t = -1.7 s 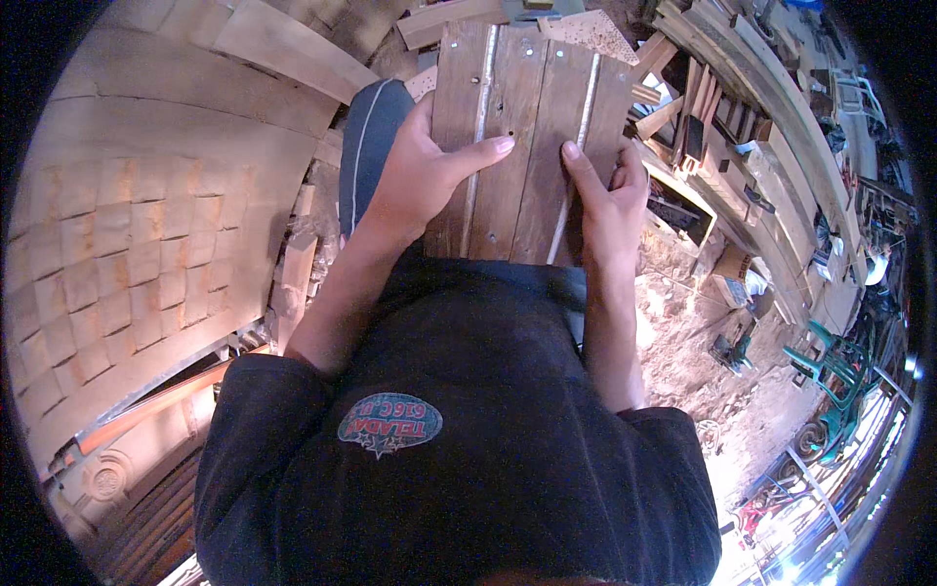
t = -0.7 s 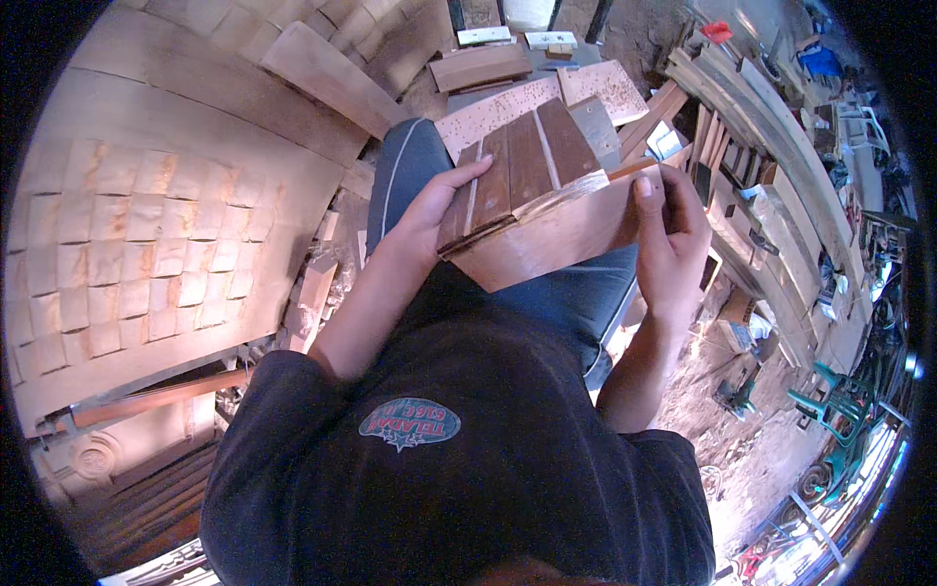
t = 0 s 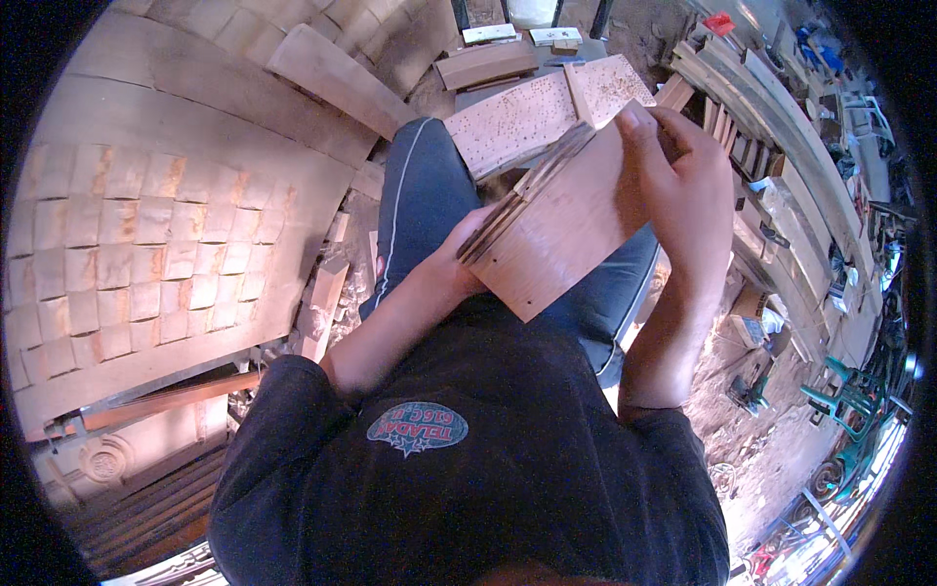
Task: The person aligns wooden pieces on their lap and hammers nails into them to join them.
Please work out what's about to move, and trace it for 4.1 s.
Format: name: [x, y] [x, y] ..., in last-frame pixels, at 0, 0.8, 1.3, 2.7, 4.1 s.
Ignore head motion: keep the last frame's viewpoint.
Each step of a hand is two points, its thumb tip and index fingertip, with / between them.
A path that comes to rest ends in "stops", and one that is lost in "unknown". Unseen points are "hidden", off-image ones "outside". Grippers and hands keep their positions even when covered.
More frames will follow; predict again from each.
slatted wooden box assembly with pale stripes: [549, 205] [490, 128] [452, 112] [486, 105] [483, 99]
narrow light wooden strip: [577, 95] hidden hidden [584, 122] [585, 124]
left hand: [514, 200]/[544, 205] [446, 120]/[452, 112] [432, 114]/[401, 98] [476, 101]/[464, 89] [462, 93]/[450, 90]
right hand: [625, 115]/[645, 120] [644, 157]/[655, 133] [514, 190]/[549, 148] [590, 190]/[617, 174] [576, 183]/[596, 174]

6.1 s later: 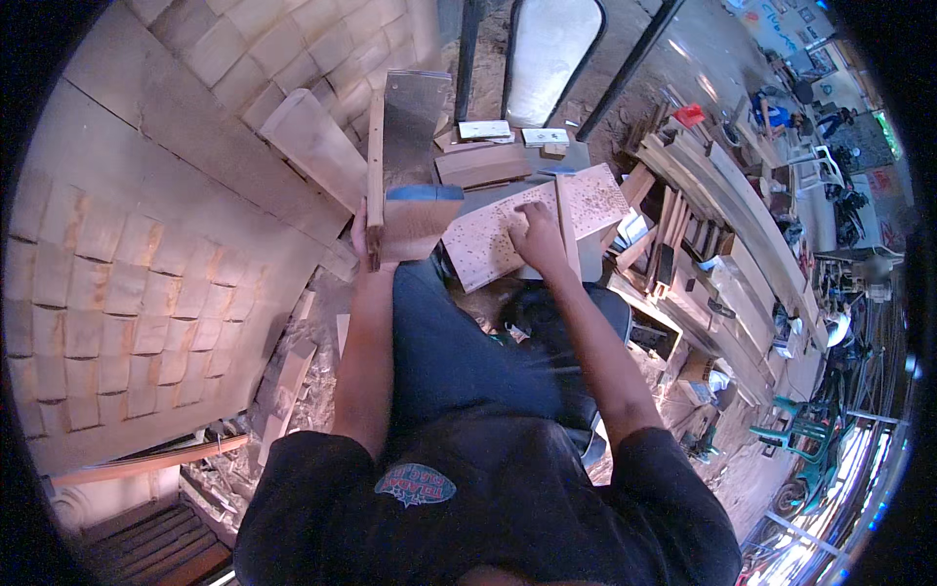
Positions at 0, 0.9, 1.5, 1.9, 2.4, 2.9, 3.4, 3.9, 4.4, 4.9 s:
slatted wooden box assembly with pale stripes: [395, 173] [396, 185] [489, 248] [478, 239] [476, 234] [474, 234] [491, 234] [483, 236] stops
dark brown wooden plank: [483, 166] [542, 152] [579, 263] [529, 238] [523, 233] [516, 231] [510, 232] [523, 225] [524, 219] [518, 216]
left hand: [363, 201]/[384, 189] [356, 207]/[378, 203] [465, 245]/[459, 238] [458, 236]/[451, 232] [456, 231]/[449, 229] [454, 231]/[440, 228] [514, 285]/[497, 233] [530, 297]/[531, 247] [531, 290]/[528, 243] [531, 289]/[528, 244]
right hand: [513, 230]/[519, 208] [526, 156]/[530, 153] [595, 279]/[594, 256] [550, 248]/[550, 235] [541, 245]/[563, 218] [539, 253]/[557, 218] [533, 254]/[555, 218] [537, 247]/[557, 213] [546, 251]/[555, 223] [544, 252]/[557, 223]

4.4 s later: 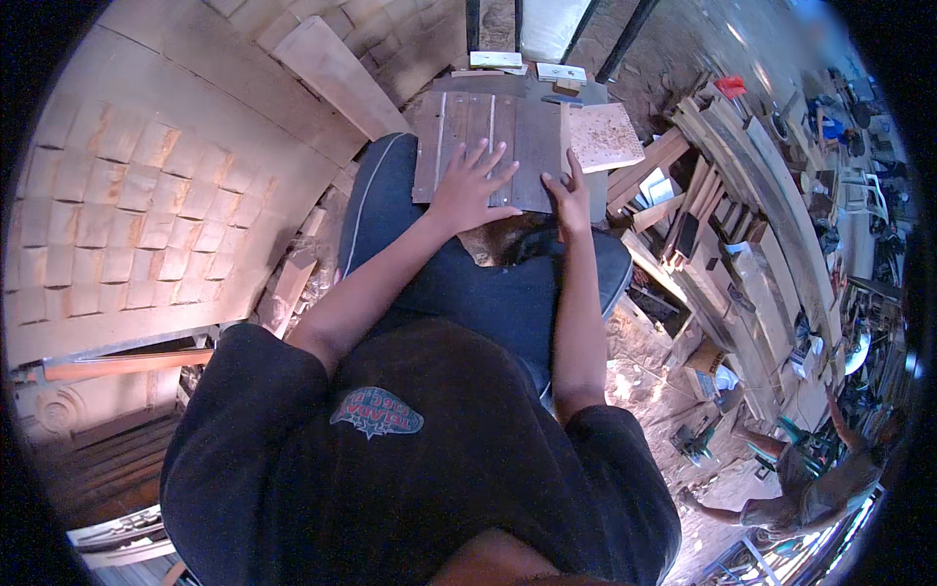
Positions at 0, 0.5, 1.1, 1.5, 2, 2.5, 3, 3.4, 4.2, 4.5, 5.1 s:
slatted wooden box assembly with pale stripes: [464, 149] [468, 146] [478, 144] [483, 138] [475, 140] [471, 146] [474, 146] [472, 147] [468, 136] [464, 147] [469, 147]
dark brown wooden plank: [537, 155] [537, 153] [540, 157] [548, 156] [540, 155] [542, 153] [545, 154] [544, 155] [539, 140] [532, 141] [532, 136]
narrow light wooden strip: [565, 142] [565, 142] [565, 142] [562, 171] [567, 162] [571, 161] [574, 159] [572, 160] [571, 145] stops
left hand: [517, 213]/[519, 163] [518, 212]/[520, 164] [493, 206]/[517, 163] [506, 206]/[522, 161] [506, 206]/[527, 166] [502, 205]/[529, 168] [506, 206]/[531, 168] [502, 207]/[531, 170] [500, 199]/[524, 155] [503, 196]/[520, 156] [506, 194]/[520, 152]
right hand: [542, 177]/[559, 153] [540, 178]/[559, 152] [603, 179]/[575, 169] [572, 204]/[583, 204] [557, 206]/[577, 203] [568, 201]/[581, 191] [556, 205]/[567, 193] [555, 207]/[565, 195] [535, 182]/[566, 170] [546, 180]/[560, 171] [548, 155]/[551, 154]

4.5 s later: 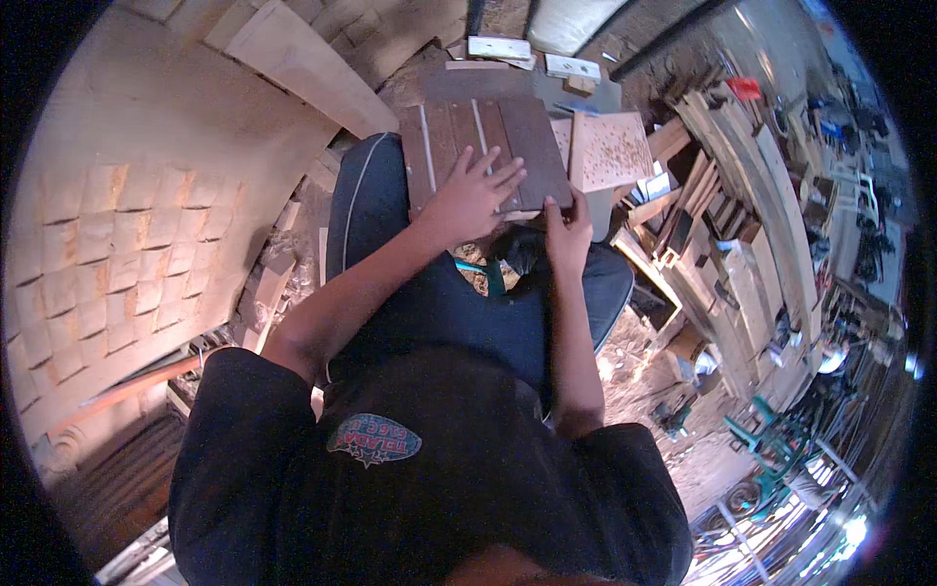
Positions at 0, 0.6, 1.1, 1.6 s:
slatted wooden box assembly with pale stripes: [458, 157] [463, 156] [465, 152] [490, 125]
dark brown wooden plank: [536, 152] [536, 148] [534, 145] [569, 127]
left hand: [501, 214]/[522, 171] [505, 213]/[523, 168] [420, 138]/[387, 130] [447, 126]/[455, 114]
right hand: [549, 198]/[564, 186] [554, 172]/[554, 164] [538, 168]/[544, 154] [574, 169]/[580, 147]

